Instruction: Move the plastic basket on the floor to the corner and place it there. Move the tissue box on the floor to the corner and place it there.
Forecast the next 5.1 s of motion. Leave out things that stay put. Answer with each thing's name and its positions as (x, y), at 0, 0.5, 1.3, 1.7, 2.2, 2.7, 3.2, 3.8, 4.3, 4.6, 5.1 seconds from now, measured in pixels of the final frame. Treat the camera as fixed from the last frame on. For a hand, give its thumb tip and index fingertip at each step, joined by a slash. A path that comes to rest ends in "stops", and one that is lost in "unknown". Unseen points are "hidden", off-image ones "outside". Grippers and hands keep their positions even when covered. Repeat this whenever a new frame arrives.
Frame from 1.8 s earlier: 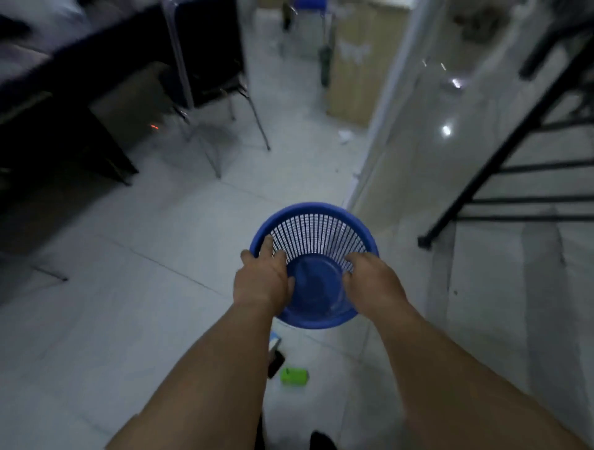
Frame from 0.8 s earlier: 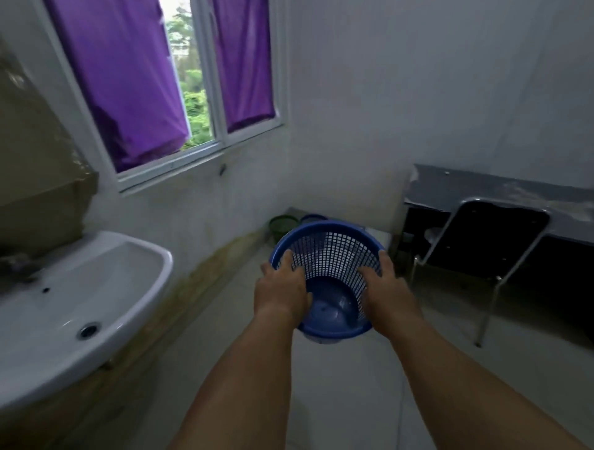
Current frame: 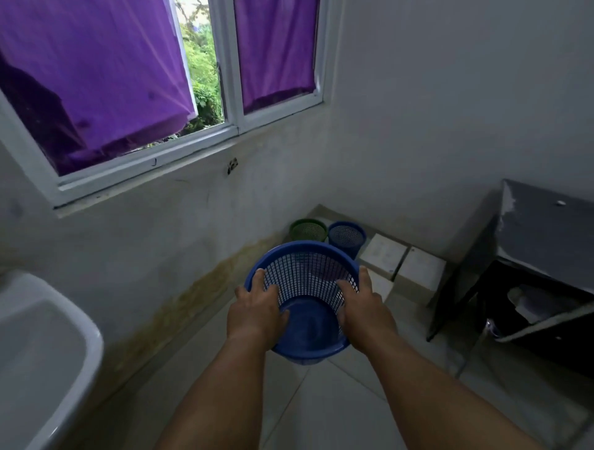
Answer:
blue plastic basket: (305, 301) (277, 235) (287, 240) (284, 257) stops
left hand: (289, 307)/(276, 292) (261, 227)/(255, 220) (279, 225)/(272, 224) (277, 240)/(269, 244) (277, 245)/(271, 248) (278, 246)/(272, 250) (281, 232)/(280, 231) (372, 185)/(379, 184) (512, 447)/outside outside outside
right hand: (347, 305)/(339, 280) (298, 230)/(298, 219) (299, 229)/(303, 226) (293, 242)/(299, 242) (291, 245)/(297, 245) (290, 248)/(296, 249) (289, 225)/(294, 226) (374, 184)/(385, 183) outside outside outside

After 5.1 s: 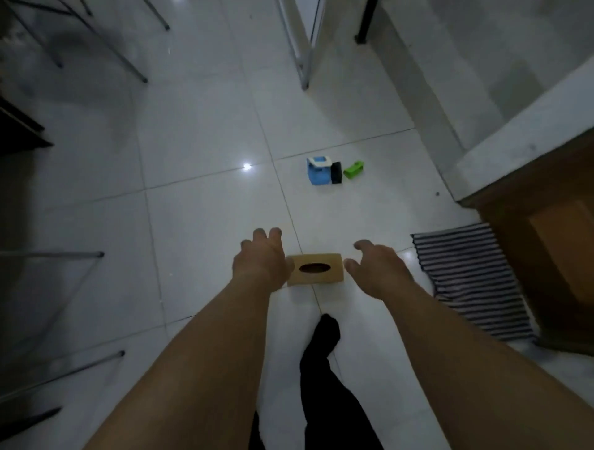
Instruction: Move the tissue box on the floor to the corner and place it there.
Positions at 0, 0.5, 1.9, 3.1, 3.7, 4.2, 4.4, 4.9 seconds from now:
brown tissue box: (315, 269) (316, 273) (246, 216) outside outside outside outside outside
left hand: (293, 259)/(277, 231) (306, 271)/(305, 239) (238, 256)/(205, 193) outside outside outside outside outside
right hand: (347, 259)/(356, 244) (323, 269)/(325, 248) (270, 227)/(235, 176) outside outside outside outside outside

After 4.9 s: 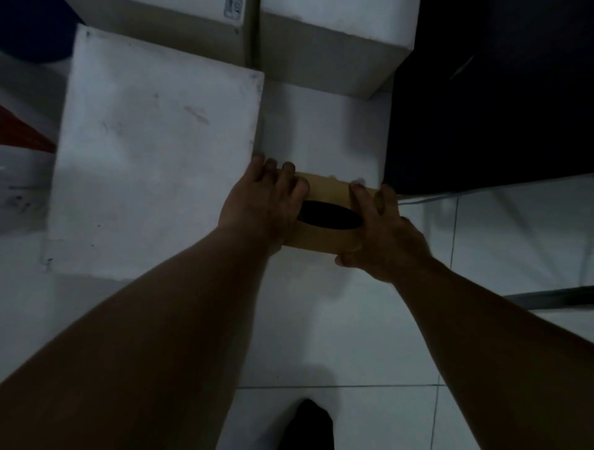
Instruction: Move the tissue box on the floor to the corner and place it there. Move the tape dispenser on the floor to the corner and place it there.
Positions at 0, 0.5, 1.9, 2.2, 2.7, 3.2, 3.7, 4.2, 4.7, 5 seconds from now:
left hand: (281, 232)/(299, 172) (273, 279)/(268, 151) unknown
right hand: (334, 261)/(357, 181) (324, 281)/(342, 187) unknown

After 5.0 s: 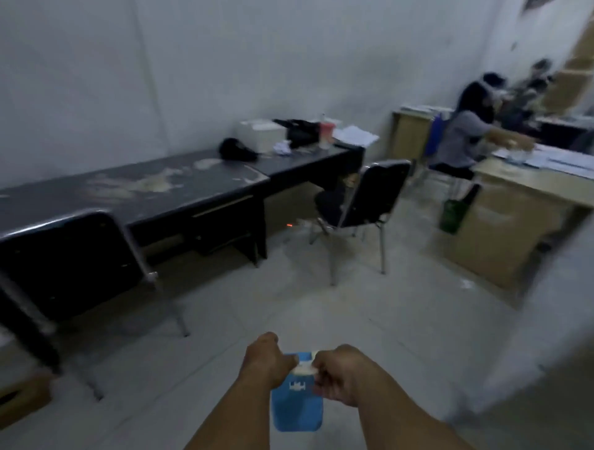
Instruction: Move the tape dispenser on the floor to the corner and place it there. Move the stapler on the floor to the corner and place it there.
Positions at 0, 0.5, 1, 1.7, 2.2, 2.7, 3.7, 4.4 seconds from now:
blue and white tape dispenser: (298, 392) outside outside outside outside (12, 444) (8, 449) (8, 449)
left hand: (297, 355)/(274, 336) outside outside outside outside outside outside outside
right hand: (317, 370)/(314, 373) outside outside outside outside outside/(6, 430) outside outside

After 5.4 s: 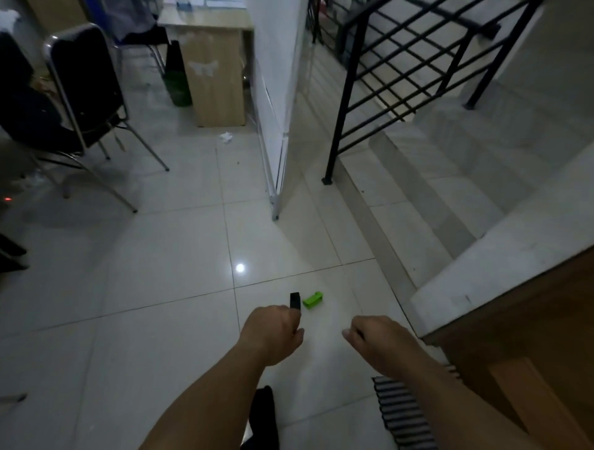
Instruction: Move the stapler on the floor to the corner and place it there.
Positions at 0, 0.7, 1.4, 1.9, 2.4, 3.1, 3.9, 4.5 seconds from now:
black stapler: (295, 301) (295, 301) (296, 299) (285, 258) (247, 220) outside hidden hidden
small green tape dispenser: (313, 299) (313, 299) (310, 298) (300, 259) (262, 212) outside hidden hidden
left hand: (303, 324)/(290, 325) (304, 274)/(297, 278) (301, 304)/(294, 305) (288, 263)/(282, 265) (256, 226)/(242, 227) outside unknown
right hand: (344, 329)/(362, 343) (322, 263)/(326, 265) (321, 305)/(319, 304) (323, 269)/(313, 263) (273, 205)/(262, 206) outside unknown

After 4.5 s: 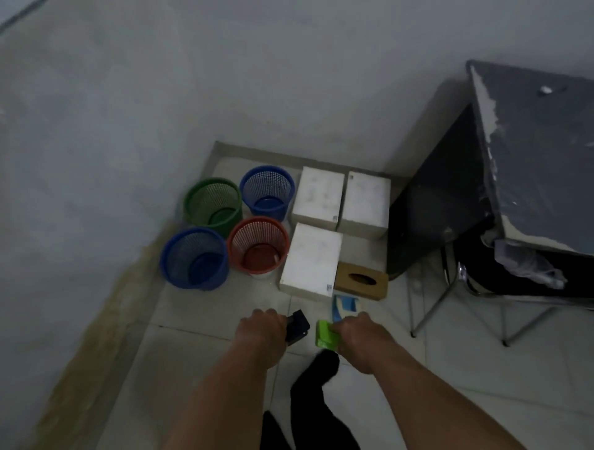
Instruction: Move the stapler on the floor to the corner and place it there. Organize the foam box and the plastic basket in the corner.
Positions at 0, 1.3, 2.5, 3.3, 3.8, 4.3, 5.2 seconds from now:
black stapler: (296, 328) (341, 341) (334, 336) (334, 336) hidden hidden hidden
small green tape dispenser: (327, 335) (365, 337) (363, 325) (363, 325) hidden hidden hidden
white foam box: (365, 204) (365, 204) (365, 204) (365, 204) (365, 204) (371, 201) (377, 193)
left hand: (286, 338)/(281, 321) (334, 335)/(336, 334) (333, 217)/(333, 218) (343, 206)/(345, 199) (344, 222)/(351, 211) (349, 218)/(357, 208) (355, 207)/(361, 200)
right hand: (346, 343)/(336, 329) (368, 346)/(367, 341) (346, 211)/(345, 219) (349, 205)/(356, 200) (355, 224)/(361, 215) (356, 217)/(364, 211) (364, 210)/(372, 202)

